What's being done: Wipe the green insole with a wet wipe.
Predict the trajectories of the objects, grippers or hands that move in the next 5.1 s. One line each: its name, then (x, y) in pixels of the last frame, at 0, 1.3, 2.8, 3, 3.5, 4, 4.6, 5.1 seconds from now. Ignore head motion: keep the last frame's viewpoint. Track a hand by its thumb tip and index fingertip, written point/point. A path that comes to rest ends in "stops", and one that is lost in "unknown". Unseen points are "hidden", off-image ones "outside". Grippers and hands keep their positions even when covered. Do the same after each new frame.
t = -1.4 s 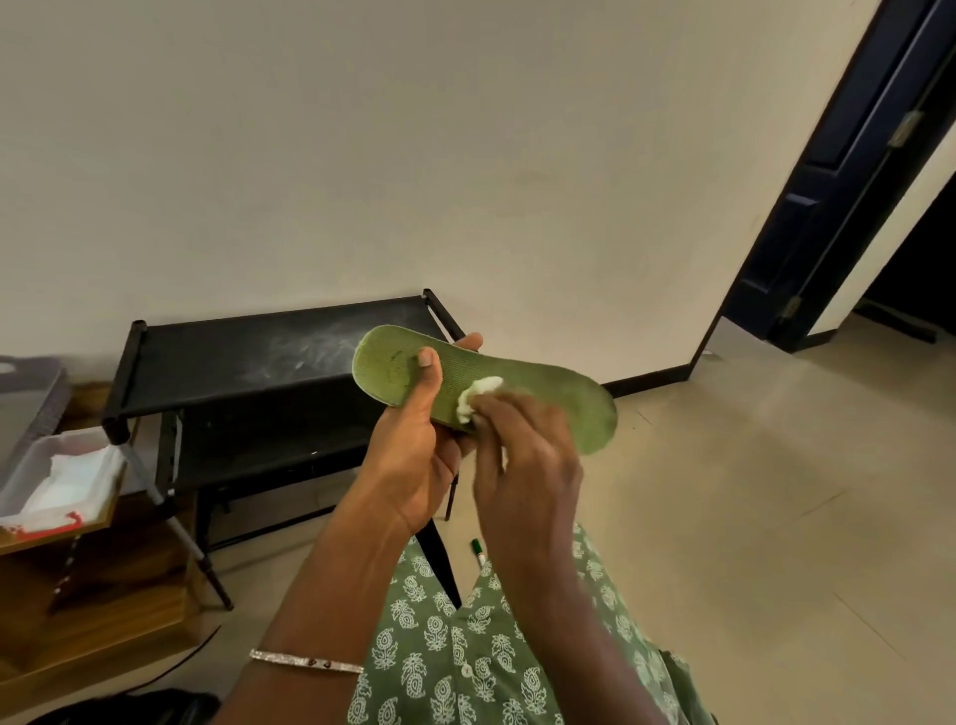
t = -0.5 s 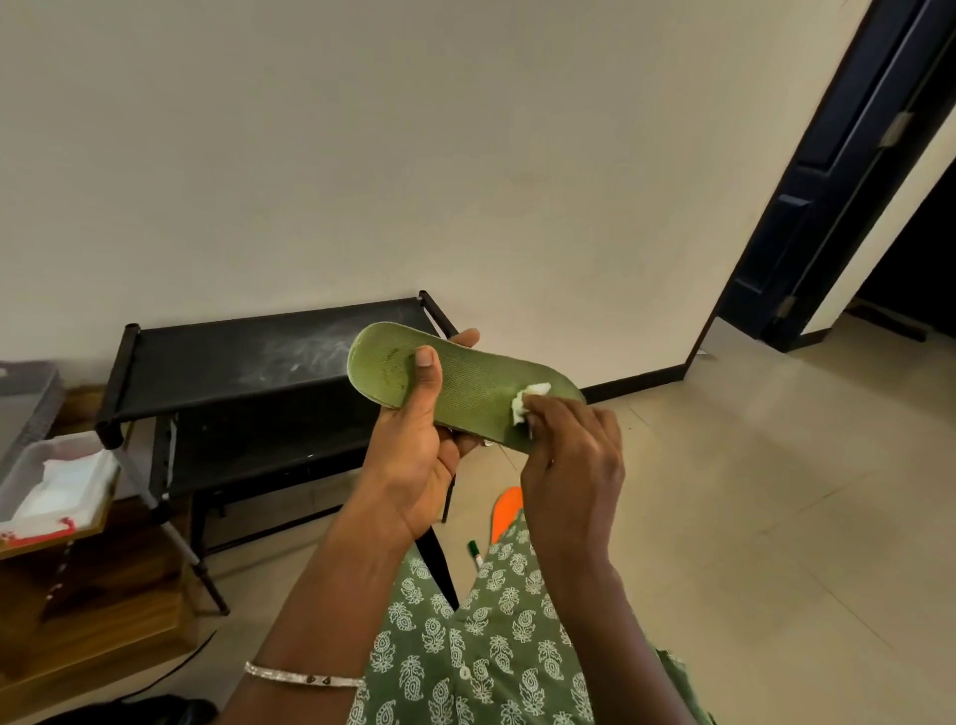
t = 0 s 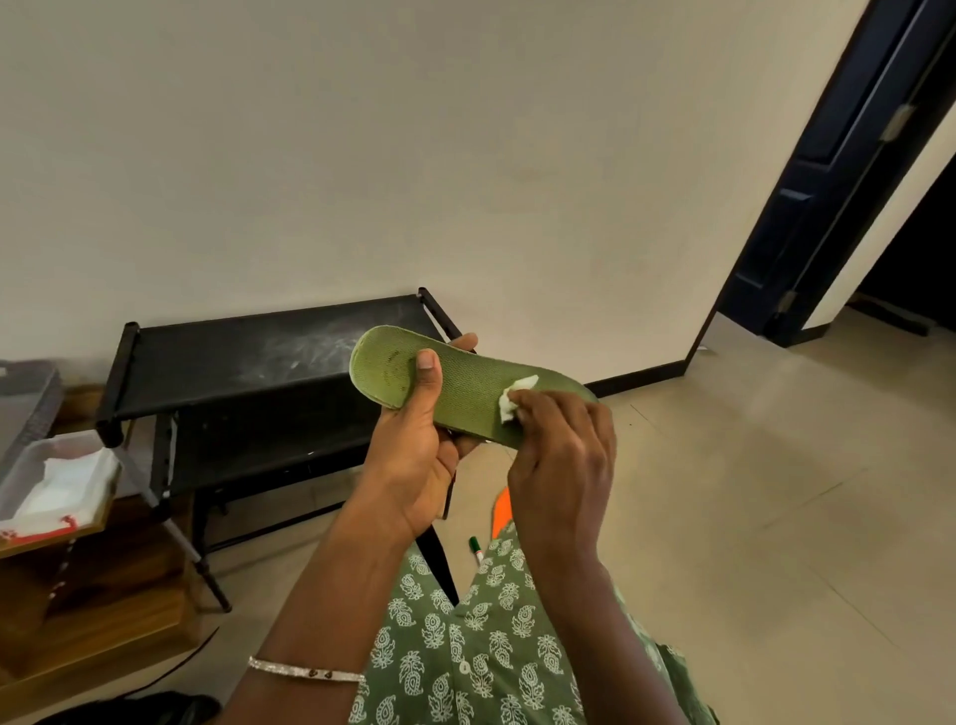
green insole: (475, 390) (468, 392) (497, 397) (478, 397) (474, 398) (481, 396) (474, 397) (486, 399)
crumpled white wet wipe: (515, 395) (536, 404) (471, 405) (535, 401) (522, 402) (499, 403) (526, 408) (508, 405)
left hand: (433, 354)/(471, 348) (431, 354)/(464, 349) (449, 366)/(486, 363) (445, 363)/(478, 357) stops
right hand: (536, 414)/(522, 395) (553, 395)/(557, 377) (509, 422)/(488, 402) (559, 426)/(549, 400) (554, 424)/(538, 396) (518, 425)/(514, 401) (535, 421)/(536, 401) (530, 418)/(523, 396)

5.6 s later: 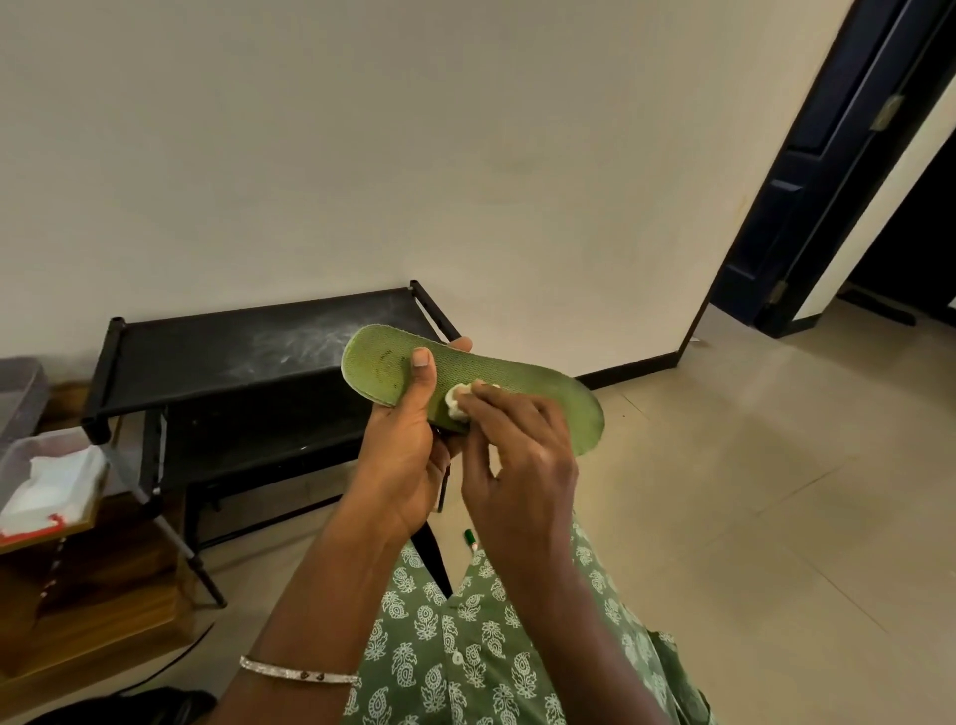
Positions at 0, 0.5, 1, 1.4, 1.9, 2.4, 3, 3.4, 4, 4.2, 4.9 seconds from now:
green insole: (471, 383) (473, 383) (483, 387) (461, 388) (464, 389) (462, 390) (469, 389) (454, 386) (468, 393) (497, 397) (493, 401)
crumpled white wet wipe: (457, 401) (452, 398) (462, 393) (505, 392) (513, 393) (507, 396) (490, 397) (510, 405) (500, 401) (463, 396) (487, 403)
left hand: (425, 353)/(462, 352) (426, 353)/(459, 353) (434, 356)/(467, 356) (426, 351)/(458, 347) (431, 353)/(463, 350) (426, 357)/(458, 352) (429, 356)/(461, 351) (425, 353)/(445, 348) (433, 360)/(453, 358) (446, 366)/(470, 367) (466, 374)/(490, 371)
right hand: (478, 422)/(470, 394) (468, 421)/(461, 393) (470, 413)/(457, 394) (505, 410)/(509, 381) (527, 407)/(521, 383) (521, 410)/(513, 386) (506, 414)/(497, 391) (526, 420)/(518, 397) (516, 417)/(506, 395) (472, 421)/(459, 400) (498, 411)/(502, 400)

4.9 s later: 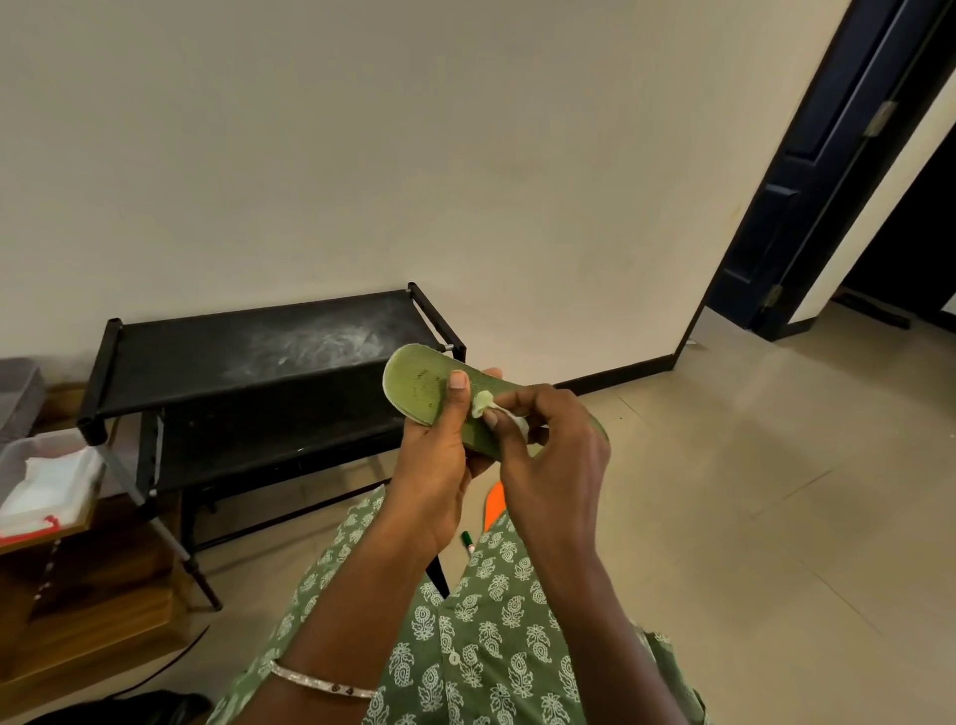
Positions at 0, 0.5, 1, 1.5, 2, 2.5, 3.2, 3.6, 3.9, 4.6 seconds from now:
green insole: (490, 402) (483, 396) (470, 397) (470, 398) (459, 395) (464, 400) (458, 394) (461, 401) (477, 402) (475, 398)
crumpled white wet wipe: (484, 404) (474, 408) (482, 409) (484, 408) (510, 405) (510, 401) (490, 397) (511, 397) (462, 404) (454, 407)
left hand: (463, 375)/(487, 372) (448, 369)/(471, 365) (436, 367)/(458, 363) (435, 369)/(455, 364) (429, 360)/(452, 360) (432, 368)/(452, 367) (430, 363)/(455, 358) (429, 367)/(451, 365) (434, 370)/(460, 370) (436, 369)/(462, 373)
right hand: (495, 412)/(499, 400) (496, 411)/(488, 398) (501, 413)/(492, 398) (504, 420)/(496, 403) (522, 422)/(516, 404) (520, 415)/(514, 400) (493, 411)/(492, 395) (508, 407)/(512, 403) (461, 419)/(472, 383) (468, 415)/(468, 406)

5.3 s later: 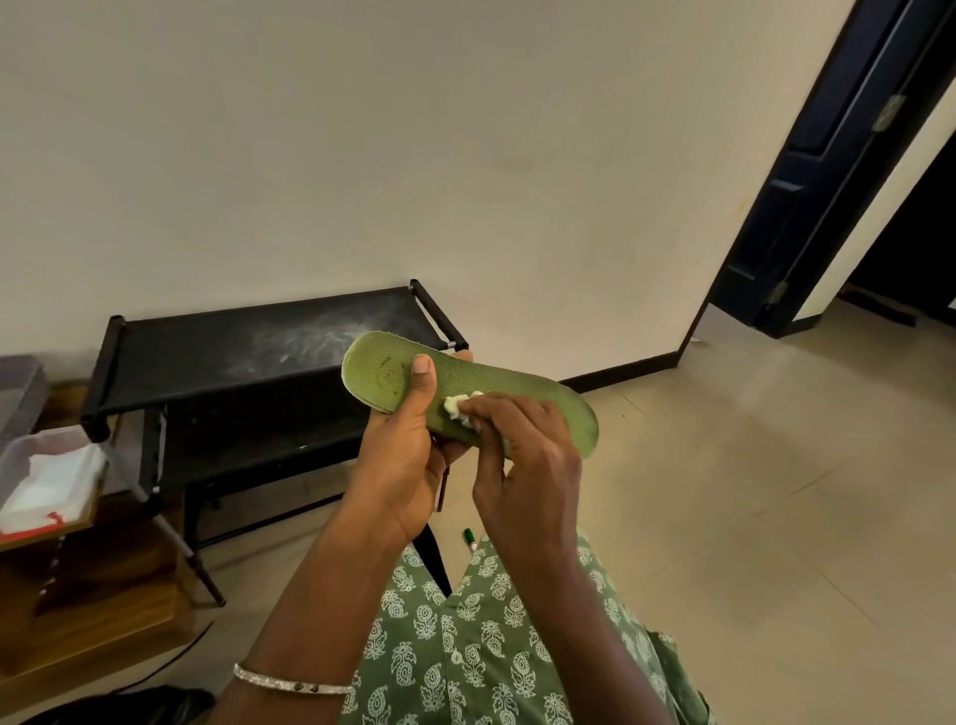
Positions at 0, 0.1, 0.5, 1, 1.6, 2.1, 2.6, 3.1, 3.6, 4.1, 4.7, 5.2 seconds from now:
crumpled white wet wipe: (459, 407) (486, 405) (461, 410) (523, 407) (544, 405) (507, 413) (463, 416) (465, 417) (451, 422) (480, 406) (517, 399) (519, 405)
left hand: (427, 357)/(451, 361) (425, 358)/(451, 359) (431, 363)/(460, 361) (428, 360)/(448, 359) (456, 366)/(478, 365) (431, 358)/(449, 355) (425, 363)/(445, 357) (433, 366)/(451, 359) (436, 366)/(455, 360) (449, 359)/(475, 370) (452, 383)/(452, 374) (454, 382)/(457, 374)
right hand: (491, 420)/(474, 401) (514, 421)/(497, 401) (497, 423)/(474, 405) (544, 410)/(536, 394) (544, 412)/(546, 380) (533, 425)/(514, 400) (497, 430)/(474, 407) (500, 430)/(476, 406) (486, 428)/(460, 408) (489, 418)/(492, 400) (527, 419)/(523, 396) (535, 420)/(527, 395)

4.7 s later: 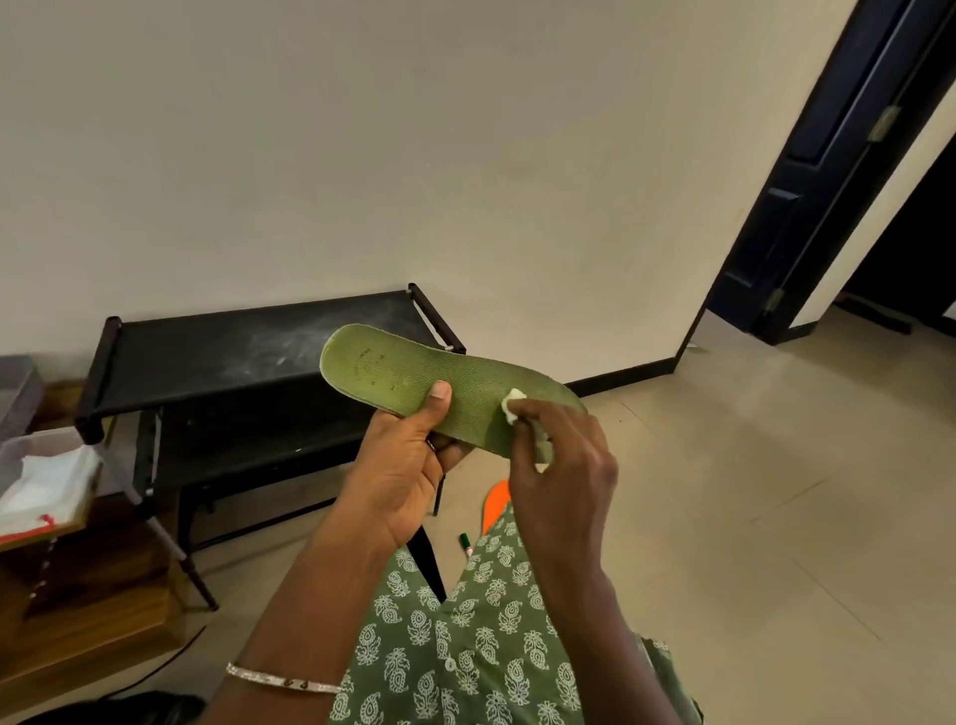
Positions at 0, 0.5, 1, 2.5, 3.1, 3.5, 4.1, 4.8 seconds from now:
green insole: (454, 389) (452, 389) (453, 393) (467, 394) (469, 400) (477, 400) (474, 400) (450, 400)
crumpled white wet wipe: (512, 405) (515, 411) (511, 415) (471, 423) (494, 432) (469, 436) (470, 430) (521, 403)
left hand: (448, 388)/(448, 380) (449, 388)/(453, 380) (447, 390)/(453, 379) (458, 395)/(465, 394) (454, 394)/(467, 393) (457, 393)/(463, 400) (457, 397)/(462, 405) (445, 383)/(452, 385)
right hand: (523, 425)/(518, 402) (530, 427)/(523, 401) (525, 431)/(517, 408) (471, 435)/(476, 425) (490, 443)/(498, 433) (465, 444)/(465, 438) (474, 440)/(473, 432) (514, 435)/(515, 396)

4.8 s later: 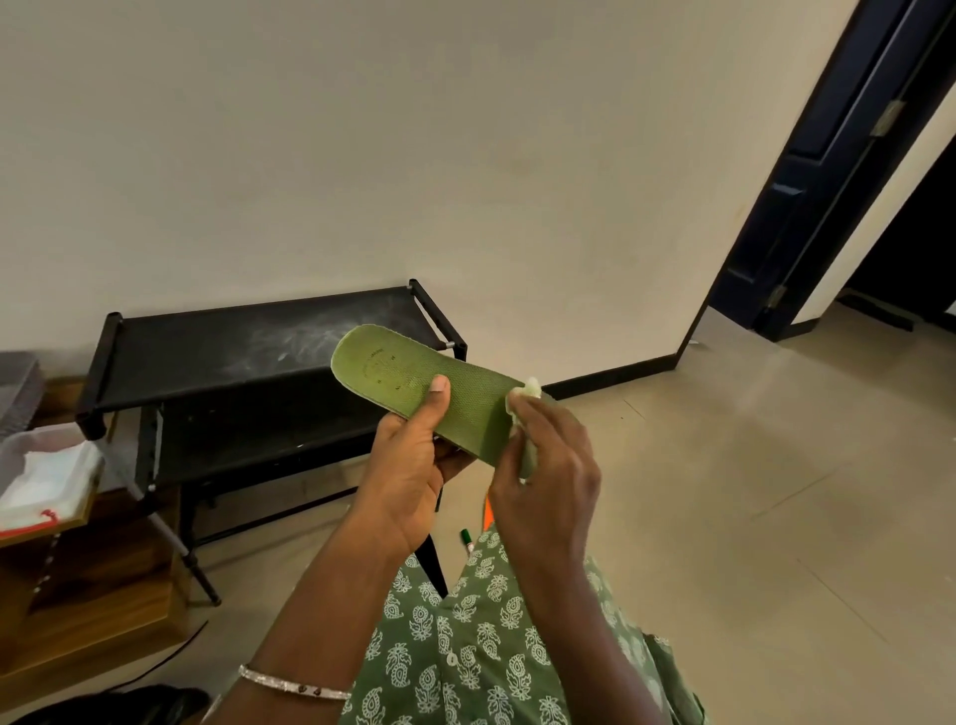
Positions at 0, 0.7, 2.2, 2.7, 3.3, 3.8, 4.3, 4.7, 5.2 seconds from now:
green insole: (451, 396) (445, 398) (481, 413) (471, 409) (469, 408) (464, 401) (454, 399) (437, 398) (423, 396)
crumpled white wet wipe: (523, 399) (521, 423) (469, 421) (465, 425) (473, 424) (476, 422) (472, 424) (467, 429) (518, 427)
left hand: (446, 379)/(453, 381) (436, 382)/(434, 387) (457, 396)/(466, 413) (448, 395)/(455, 415) (453, 395)/(454, 412) (452, 390)/(460, 406) (439, 386)/(443, 403) (421, 384)/(424, 395) (407, 377)/(408, 382)
right hand: (516, 432)/(517, 392) (522, 426)/(530, 408) (477, 425)/(484, 404) (479, 429)/(473, 410) (497, 428)/(487, 406) (498, 429)/(492, 406) (489, 431)/(485, 407) (484, 430)/(478, 411) (536, 425)/(533, 404)

